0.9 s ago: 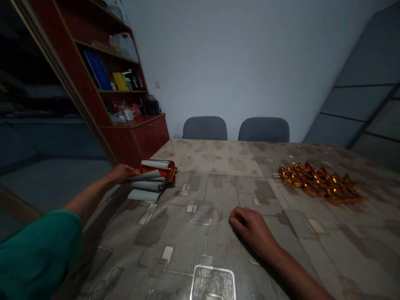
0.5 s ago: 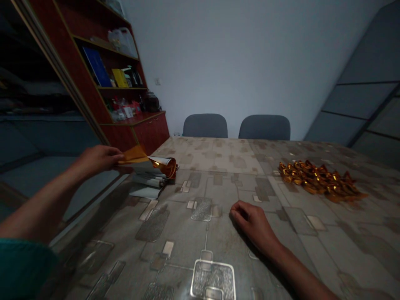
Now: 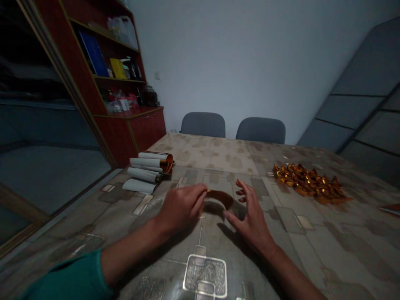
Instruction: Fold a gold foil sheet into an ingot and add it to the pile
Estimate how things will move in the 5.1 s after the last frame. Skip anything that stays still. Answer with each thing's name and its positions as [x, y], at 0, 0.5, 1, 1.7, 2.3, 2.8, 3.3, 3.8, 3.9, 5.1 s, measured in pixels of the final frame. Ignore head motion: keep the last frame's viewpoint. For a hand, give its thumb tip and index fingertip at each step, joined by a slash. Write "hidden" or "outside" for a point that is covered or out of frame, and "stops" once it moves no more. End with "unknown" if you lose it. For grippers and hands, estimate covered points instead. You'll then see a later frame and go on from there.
gold foil sheet: [217, 198] [228, 208] [228, 222] [228, 226] [224, 219] [226, 224] stops
left hand: [203, 192]/[204, 193] [214, 219]/[223, 214] [210, 217]/[218, 218] [203, 224]/[206, 228] [205, 217]/[211, 203] [208, 220]/[214, 213] [207, 219]/[215, 210] [224, 274]/[233, 229] [221, 282]/[233, 230] [218, 282]/[234, 237]
right hand: [228, 208]/[237, 181] [245, 210]/[237, 213] [247, 224]/[238, 224] [253, 232]/[239, 231] [245, 224]/[247, 236] [245, 225]/[248, 231] [242, 223]/[247, 229] [242, 223]/[247, 228] [242, 222]/[247, 228] [244, 220]/[243, 215]

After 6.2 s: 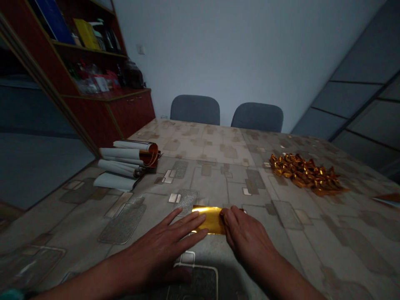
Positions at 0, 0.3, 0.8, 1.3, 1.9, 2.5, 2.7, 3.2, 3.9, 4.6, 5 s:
gold foil sheet: [214, 220] [214, 221] [218, 219] [217, 218] [217, 220] [217, 220] [216, 217] [217, 213] [222, 224] [219, 225] [217, 223]
left hand: [185, 271]/[210, 233] [186, 260]/[207, 234] [207, 228]/[207, 230] [207, 242]/[216, 232] [190, 254]/[208, 235] [200, 228]/[201, 229] [201, 228]/[202, 230] [205, 224]/[203, 227] [193, 244]/[197, 241] [199, 233]/[200, 234] [197, 228]/[197, 231]
right hand: [231, 226]/[221, 219] [241, 227]/[229, 219] [227, 234]/[226, 231] [229, 242]/[226, 243] [232, 241]/[228, 241] [223, 236]/[227, 235] [219, 229]/[220, 236] [215, 226]/[217, 228] [222, 233]/[222, 241] [216, 241]/[221, 247] [220, 234]/[223, 249]

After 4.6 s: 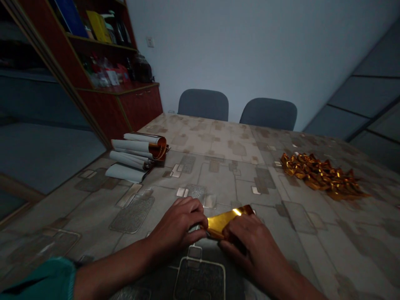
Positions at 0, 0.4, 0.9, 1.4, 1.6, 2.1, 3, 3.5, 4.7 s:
left hand: [206, 228]/[207, 230] [204, 223]/[204, 226] [204, 220]/[203, 223] [203, 221]/[201, 222] [202, 221]/[201, 222] [201, 220]/[200, 221] [211, 264]/[225, 235] [212, 279]/[230, 238] [206, 287]/[229, 240]
right hand: [224, 238]/[228, 244] [228, 232]/[231, 246] [227, 227]/[232, 240] [225, 229]/[230, 239] [225, 229]/[229, 235] [224, 226]/[218, 222] [225, 237]/[218, 221] [235, 235]/[224, 215] [237, 247]/[229, 252]

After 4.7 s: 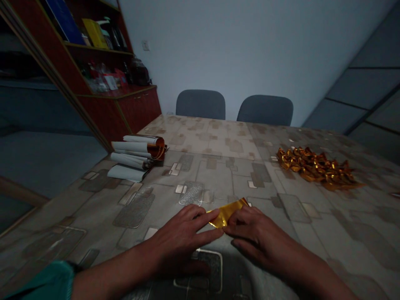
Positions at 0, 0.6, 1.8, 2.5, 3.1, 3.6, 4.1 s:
gold foil sheet: [228, 213] [220, 215] [224, 216] [222, 213] [223, 212] [222, 199] [232, 247]
left hand: [206, 275]/[226, 231] [193, 236]/[205, 213] [209, 227]/[216, 215] [205, 230]/[212, 214] [205, 226]/[214, 212] [199, 199]/[199, 181] [226, 219]/[223, 227]
right hand: [233, 237]/[225, 242] [227, 242]/[220, 240] [245, 213]/[230, 210] [238, 233]/[233, 241] [242, 207]/[239, 209] [234, 202]/[243, 207] [225, 213]/[232, 221]

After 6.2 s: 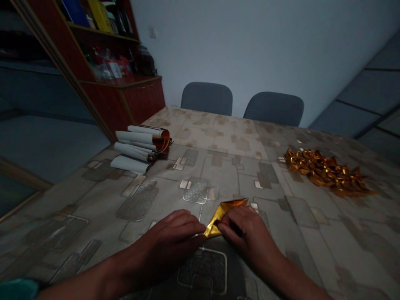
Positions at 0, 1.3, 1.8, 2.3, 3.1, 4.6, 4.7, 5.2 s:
left hand: [201, 238]/[208, 239] [207, 243]/[207, 252] [203, 253]/[221, 250] [204, 248]/[217, 246] [202, 250]/[218, 246] [204, 247]/[222, 235] [203, 252]/[220, 237] [191, 268]/[213, 239]
right hand: [220, 223]/[226, 232] [218, 218]/[226, 226] [216, 218]/[225, 224] [216, 218]/[225, 222] [219, 217]/[227, 219] [225, 239]/[223, 237] [230, 237]/[228, 238] [235, 231]/[234, 237]

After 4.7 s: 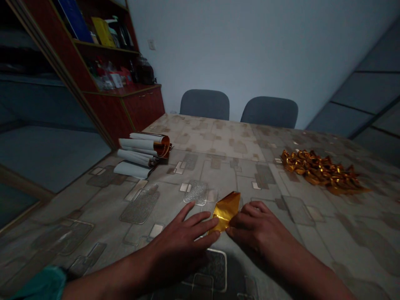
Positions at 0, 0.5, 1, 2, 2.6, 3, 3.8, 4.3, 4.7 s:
gold foil sheet: [225, 212] [224, 215] [224, 213] [225, 216] [222, 217] [221, 219] [221, 222] [222, 224] [224, 229]
left hand: [204, 253]/[220, 237] [193, 269]/[213, 240] [211, 267]/[223, 234] [209, 246]/[206, 239] [213, 222]/[211, 220] [211, 218]/[213, 219] [205, 223]/[210, 230] [208, 223]/[213, 229] [210, 228]/[218, 233]
right hand: [229, 236]/[228, 238] [233, 231]/[233, 236] [233, 238]/[226, 241] [245, 203]/[238, 196] [231, 208]/[225, 201] [234, 210]/[232, 215] [235, 232]/[232, 235] [235, 234]/[231, 234] [235, 237]/[228, 241]

